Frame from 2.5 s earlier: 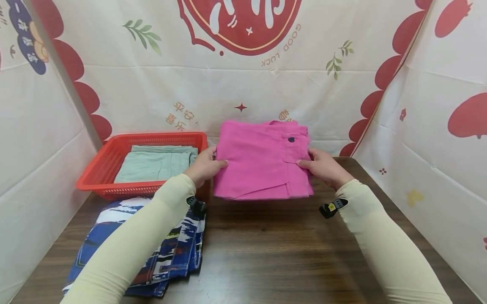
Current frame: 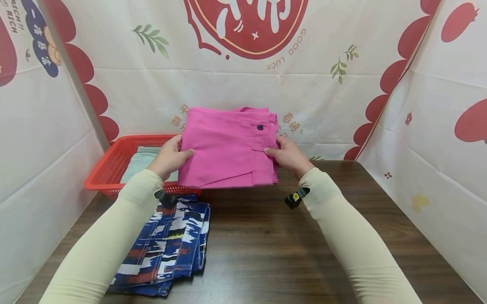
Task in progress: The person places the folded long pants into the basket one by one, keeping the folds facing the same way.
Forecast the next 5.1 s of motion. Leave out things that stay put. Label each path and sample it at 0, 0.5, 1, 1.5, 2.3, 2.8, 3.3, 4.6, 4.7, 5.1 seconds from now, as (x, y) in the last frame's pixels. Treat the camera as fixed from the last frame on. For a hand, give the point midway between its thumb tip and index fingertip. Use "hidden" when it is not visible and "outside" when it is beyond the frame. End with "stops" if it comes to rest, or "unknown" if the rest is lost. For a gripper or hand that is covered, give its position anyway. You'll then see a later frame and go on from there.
folded pink pants: (229, 148) (222, 148) (214, 146) (207, 145) (197, 142) (188, 140) (178, 140) (161, 141) (160, 141) (158, 144)
left hand: (200, 145) (194, 144) (185, 143) (178, 141) (167, 139) (158, 137) (148, 135) (129, 140) (128, 140) (125, 142)
right hand: (273, 146) (267, 146) (259, 144) (251, 143) (242, 141) (235, 138) (227, 137) (209, 139) (207, 139) (206, 142)

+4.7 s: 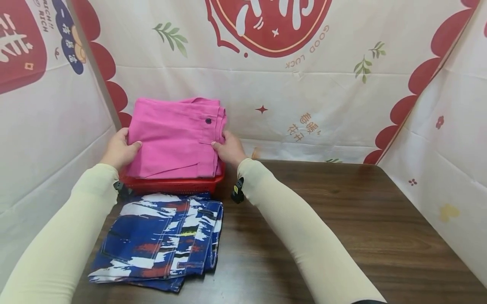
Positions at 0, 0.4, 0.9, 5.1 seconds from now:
folded pink pants: (177, 139) (174, 141) (175, 145) (189, 165)
left hand: (146, 137) (143, 139) (146, 142) (215, 160)
right hand: (223, 138) (221, 141) (222, 146) (228, 164)

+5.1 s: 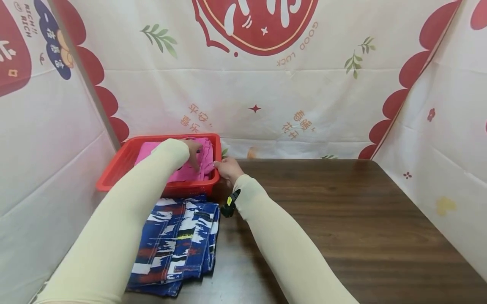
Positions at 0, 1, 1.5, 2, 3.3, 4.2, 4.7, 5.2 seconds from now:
folded pink pants: (183, 167) hidden hidden (185, 168) hidden (173, 163) stops
folded blue patterned pants: (171, 245) (171, 245) (171, 245) (171, 245) (171, 245) (171, 245) (171, 245) (159, 249)
right hand: (222, 165) (222, 164) (222, 165) (223, 165) (224, 166) (234, 169) (229, 198) (221, 214)

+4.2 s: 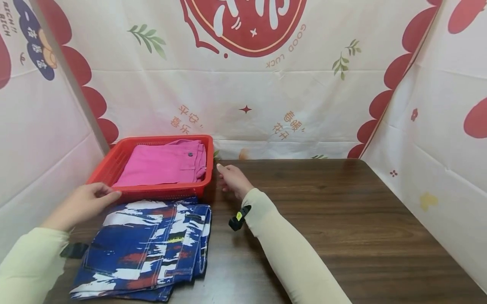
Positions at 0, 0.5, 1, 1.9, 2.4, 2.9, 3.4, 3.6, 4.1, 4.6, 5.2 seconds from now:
left hand: (130, 194) (119, 226) unknown
right hand: (225, 170) (221, 199) (212, 215) (201, 220) (200, 220) stops

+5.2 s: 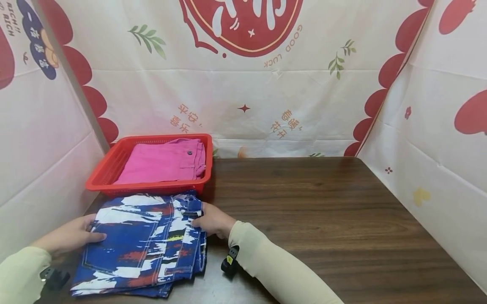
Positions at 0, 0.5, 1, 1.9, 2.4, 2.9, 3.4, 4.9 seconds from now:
folded blue patterned pants: (145, 243) (143, 242) (141, 241) (137, 232) (141, 220) (146, 210) (150, 207) (144, 171)
right hand: (197, 215) (196, 212) (195, 211) (194, 204) (198, 194) (202, 191) (207, 192) (206, 154)

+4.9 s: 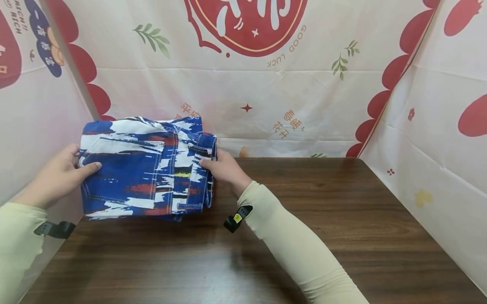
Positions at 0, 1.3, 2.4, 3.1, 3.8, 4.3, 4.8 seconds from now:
folded blue patterned pants: (147, 169) (147, 140) (156, 152) (161, 158) (162, 157) stops
left hand: (107, 153) (108, 129) (126, 138) (131, 152) (161, 175) (164, 173) (169, 168)
right hand: (209, 153) (206, 127) (207, 140) (216, 144) (215, 160) stops

